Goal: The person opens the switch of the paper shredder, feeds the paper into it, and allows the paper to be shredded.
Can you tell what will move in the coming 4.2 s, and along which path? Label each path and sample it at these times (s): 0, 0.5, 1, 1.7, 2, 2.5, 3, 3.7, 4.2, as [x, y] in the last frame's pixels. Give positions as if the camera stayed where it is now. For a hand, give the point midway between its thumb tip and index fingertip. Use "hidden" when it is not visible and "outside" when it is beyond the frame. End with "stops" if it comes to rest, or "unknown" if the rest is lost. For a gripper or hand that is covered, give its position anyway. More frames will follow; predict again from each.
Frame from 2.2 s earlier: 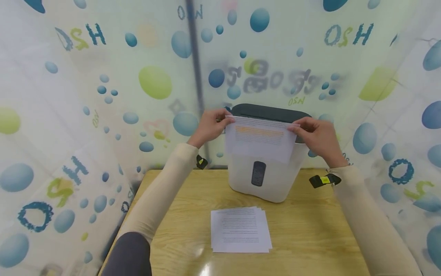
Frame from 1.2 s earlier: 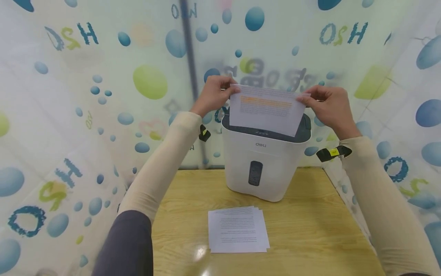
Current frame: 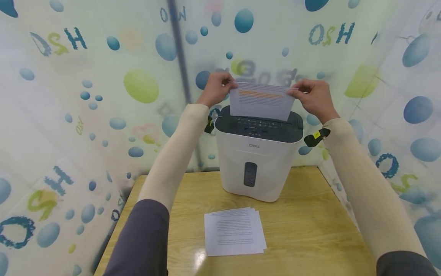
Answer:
paper sheet with orange highlight: [260, 101] [261, 103] [262, 103] [262, 107] [262, 108] [262, 109] [262, 111] [261, 116] hidden
left hand: [232, 85] [234, 87] [236, 86] [235, 93] [235, 95] [235, 97] [235, 99] [236, 108] [232, 103]
right hand: [286, 92] [286, 94] [287, 97] [286, 100] [284, 101] [283, 104] [283, 107] [277, 113] [273, 111]

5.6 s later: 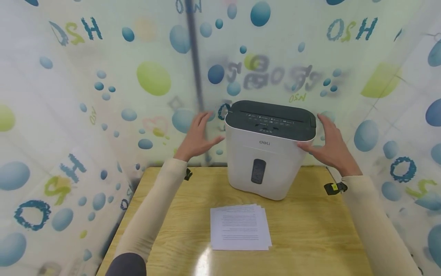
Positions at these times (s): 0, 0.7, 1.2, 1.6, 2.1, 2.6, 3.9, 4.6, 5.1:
left hand: [214, 125] [209, 155] [208, 171] [210, 185] [217, 201] [223, 218] [228, 236] [229, 233] [222, 222]
right hand: [306, 128] [302, 157] [292, 178] [280, 193] [261, 209] [247, 222] [245, 233] [245, 236] [252, 227]

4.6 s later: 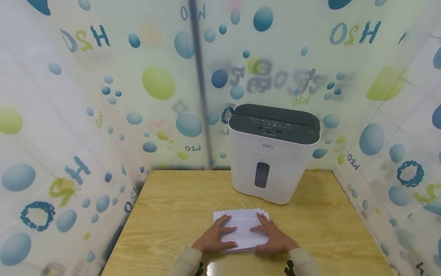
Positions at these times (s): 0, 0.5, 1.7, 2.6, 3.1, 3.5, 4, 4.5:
paper sheet with one purple line: [243, 230] [244, 228] [242, 215] [246, 207] [248, 197] [250, 190] [252, 184] [256, 177]
left hand: [233, 237] [225, 226] [218, 210] [221, 197] [223, 187] [223, 182] [228, 171] [231, 164]
right hand: [248, 240] [256, 231] [259, 213] [265, 201] [267, 191] [269, 185] [273, 179] [278, 173]

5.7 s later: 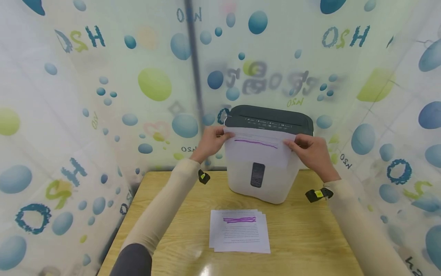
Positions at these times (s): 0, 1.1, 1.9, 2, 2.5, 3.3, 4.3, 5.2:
paper sheet with one purple line: [258, 149] [268, 116] [274, 103] [273, 103] [274, 103] [273, 103] [273, 108] [272, 113]
left hand: [231, 134] [240, 101] [247, 90] [247, 90] [248, 92] [248, 91] [247, 99] [246, 107]
right hand: [284, 145] [298, 114] [300, 99] [299, 98] [298, 97] [296, 96] [295, 106] [293, 114]

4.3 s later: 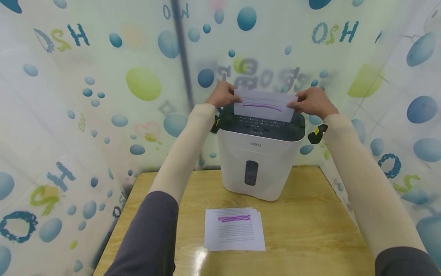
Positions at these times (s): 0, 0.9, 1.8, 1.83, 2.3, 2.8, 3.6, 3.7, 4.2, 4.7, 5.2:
paper sheet with one purple line: [264, 106] [264, 111] [262, 117] [262, 117] hidden hidden hidden hidden hidden hidden hidden
left hand: [238, 97] [237, 105] [236, 92] [236, 92] [227, 92] [211, 106] unknown
right hand: [286, 103] [284, 111] [275, 103] [275, 103] unknown

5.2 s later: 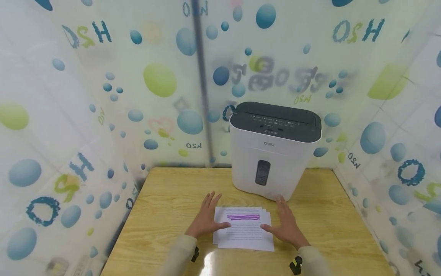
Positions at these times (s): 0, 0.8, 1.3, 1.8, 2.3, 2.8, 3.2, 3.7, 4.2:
paper sheet with purple scribbles: [244, 228] [244, 228] [244, 228] [244, 228] [245, 229] [246, 232] [246, 230] [248, 225] [249, 219]
left hand: [222, 209] [230, 229] [230, 229] [230, 230] [230, 227] [222, 218] [222, 215] [224, 211] [224, 203]
right hand: [265, 211] [249, 224] [249, 226] [250, 223] [255, 213] [260, 216] [264, 212] [266, 211] [267, 204]

